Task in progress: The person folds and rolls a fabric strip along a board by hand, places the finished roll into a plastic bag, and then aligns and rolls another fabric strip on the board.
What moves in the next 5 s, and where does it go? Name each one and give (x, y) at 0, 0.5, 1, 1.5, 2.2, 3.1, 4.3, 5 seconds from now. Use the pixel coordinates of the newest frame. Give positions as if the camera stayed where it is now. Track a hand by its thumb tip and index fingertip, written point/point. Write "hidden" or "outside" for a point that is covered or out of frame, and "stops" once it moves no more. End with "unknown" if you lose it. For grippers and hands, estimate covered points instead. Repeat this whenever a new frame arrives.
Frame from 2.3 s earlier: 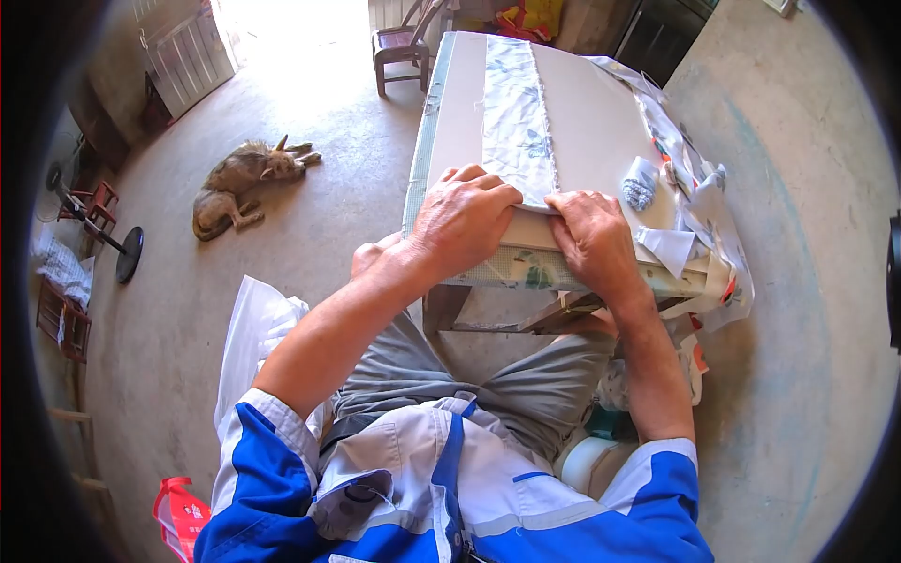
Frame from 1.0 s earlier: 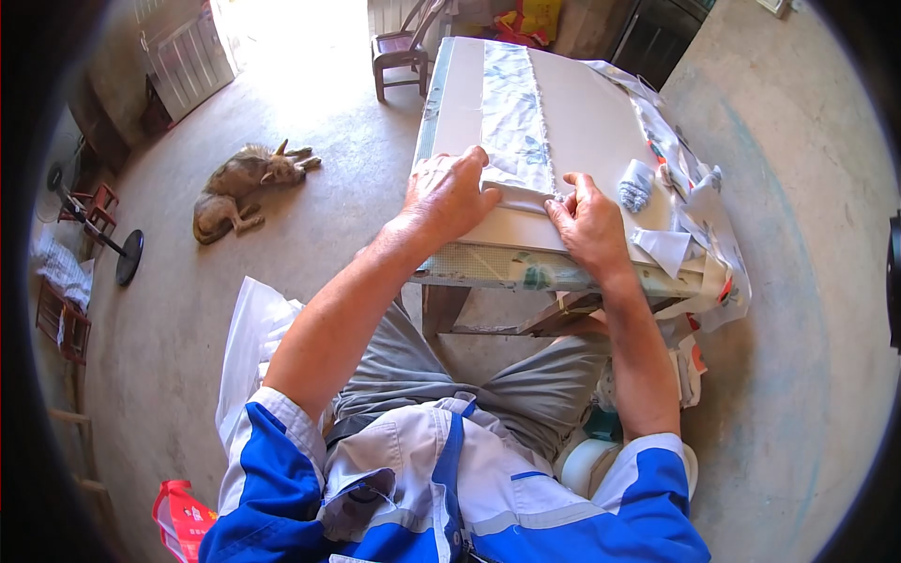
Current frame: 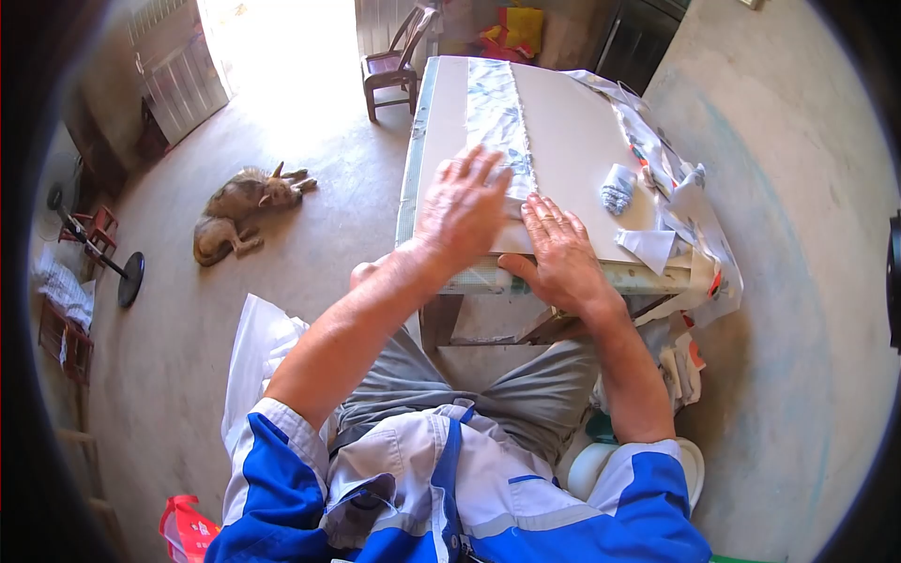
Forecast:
left hand: (500, 211)/(507, 165) (539, 255)/(505, 200) (512, 241)/(486, 201) (501, 226)/(487, 206) (484, 221)/(484, 215) (478, 207)/(470, 187) (476, 205)/(464, 178) (545, 249)/(511, 194)
right hand: (505, 260)/(529, 202) (520, 256)/(529, 204) (508, 252)/(528, 202) (530, 217)/(525, 200) (535, 225)/(529, 208) (531, 210)/(538, 190) (495, 262)/(525, 199) (516, 255)/(525, 200)

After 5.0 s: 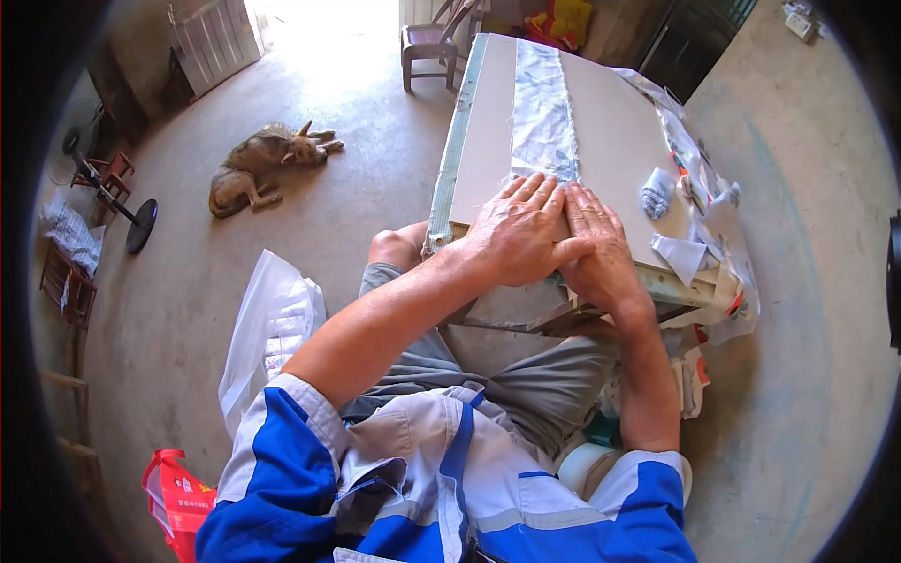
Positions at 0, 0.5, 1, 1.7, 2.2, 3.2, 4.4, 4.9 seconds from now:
left hand: (587, 243)/(557, 181) (574, 255)/(555, 191) (573, 257)/(555, 192) (569, 257)/(553, 192) (570, 259)/(554, 192) (570, 258)/(554, 190) (541, 205)/(542, 190) (533, 190)/(538, 182)
right hand: (553, 245)/(569, 190) (625, 229)/(635, 206) (618, 222)/(625, 222) (634, 193)/(633, 193) (618, 132)/(615, 133) (492, 131)/(491, 119) (584, 207)/(585, 196) (584, 204)/(586, 191)

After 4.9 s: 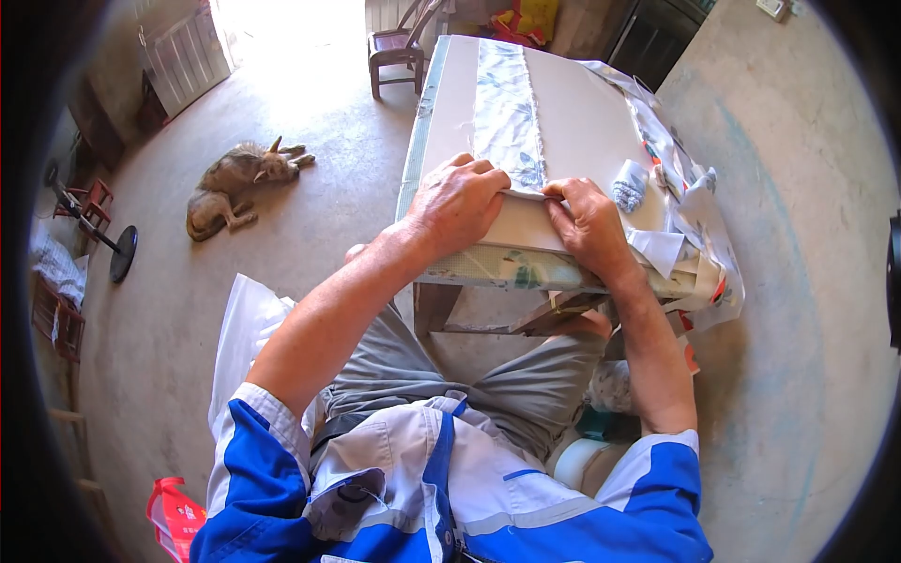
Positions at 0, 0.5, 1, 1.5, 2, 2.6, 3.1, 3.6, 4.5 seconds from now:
left hand: (496, 195)/(501, 185) (495, 182)/(486, 169) (495, 178)/(478, 156) (495, 177)/(486, 160) (503, 193)/(506, 185) (498, 185)/(505, 174) (496, 212)/(505, 204) (487, 195)/(484, 183) (485, 186)/(473, 162)
right hand: (551, 205)/(551, 191) (548, 189)/(552, 176) (542, 180)/(550, 167) (538, 193)/(523, 176) (533, 198)/(525, 181) (531, 190)/(532, 180) (547, 219)/(542, 202) (547, 204)/(549, 190) (538, 191)/(554, 177)

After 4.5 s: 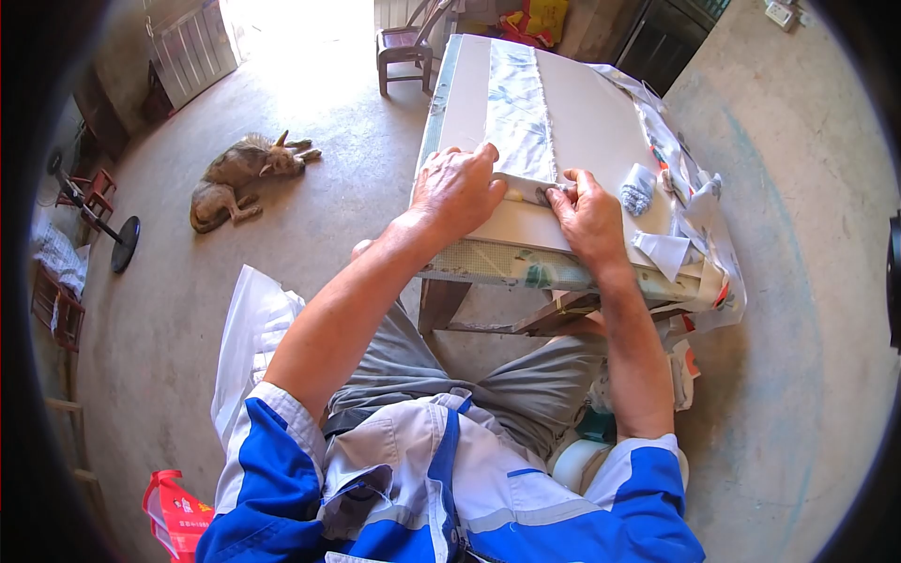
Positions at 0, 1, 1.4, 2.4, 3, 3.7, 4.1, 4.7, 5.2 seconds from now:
white fabric strip with blue print: (520, 121) (523, 120) (521, 123) (521, 136) (521, 139) (519, 133) stops
left hand: (497, 184)/(486, 160) (497, 189)/(488, 152) (569, 239)/(547, 183) (517, 249)/(516, 220) (504, 236)/(510, 218) (498, 208)/(491, 183) (499, 204)/(485, 176) (497, 206)/(481, 169) (550, 238)/(547, 191)
right hand: (549, 191)/(565, 178) (515, 240)/(546, 185) (530, 235)/(542, 183) (539, 270)/(549, 222) (561, 242)/(558, 223) (556, 216)/(563, 196) (550, 213)/(563, 195) (489, 254)/(510, 198) (518, 262)/(536, 209)

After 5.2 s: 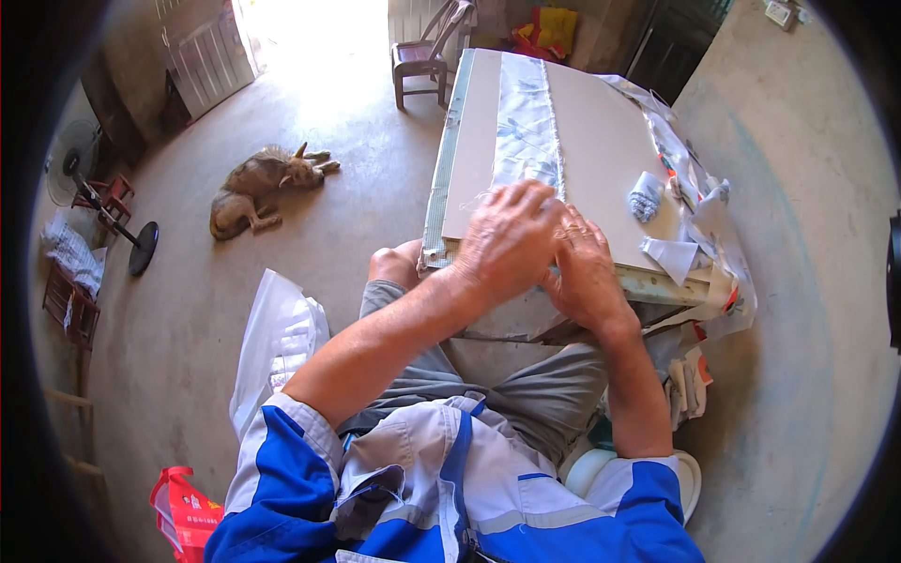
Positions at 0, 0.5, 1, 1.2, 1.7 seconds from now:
left hand: (560, 244)/(556, 199) (562, 272)/(530, 204) (534, 259)/(516, 207) (521, 253)/(519, 216) (517, 250)/(519, 227)
right hand: (530, 267)/(547, 217) (535, 262)/(552, 210) (535, 259)/(552, 211) (550, 259)/(553, 223) (558, 253)/(555, 231)

